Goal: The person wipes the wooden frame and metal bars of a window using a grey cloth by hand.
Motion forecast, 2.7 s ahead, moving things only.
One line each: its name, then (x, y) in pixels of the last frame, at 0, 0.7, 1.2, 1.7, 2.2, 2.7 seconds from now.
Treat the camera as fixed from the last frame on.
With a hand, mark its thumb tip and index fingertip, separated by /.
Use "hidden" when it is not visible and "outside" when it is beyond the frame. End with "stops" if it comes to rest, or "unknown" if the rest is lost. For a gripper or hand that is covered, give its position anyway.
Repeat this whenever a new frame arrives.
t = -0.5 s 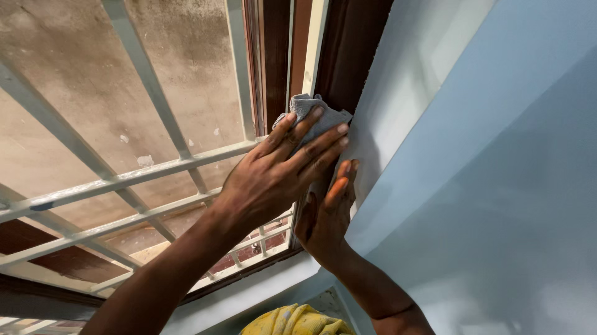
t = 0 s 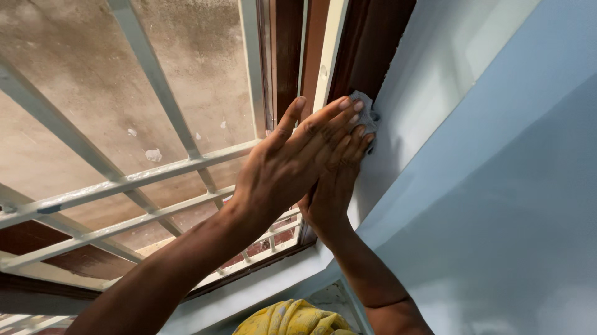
grey cloth: (364, 114) (345, 206) (331, 228) (316, 230) (235, 263) (208, 264)
left hand: (322, 149)/(360, 119) (319, 237)/(336, 215) (323, 251)/(333, 231) (300, 257)/(308, 235) (222, 293)/(225, 270) (210, 301)/(209, 280)
right hand: (305, 165)/(348, 137) (316, 223)/(341, 207) (313, 248)/(329, 226) (297, 258)/(305, 234) (224, 297)/(226, 271) (223, 280)/(212, 261)

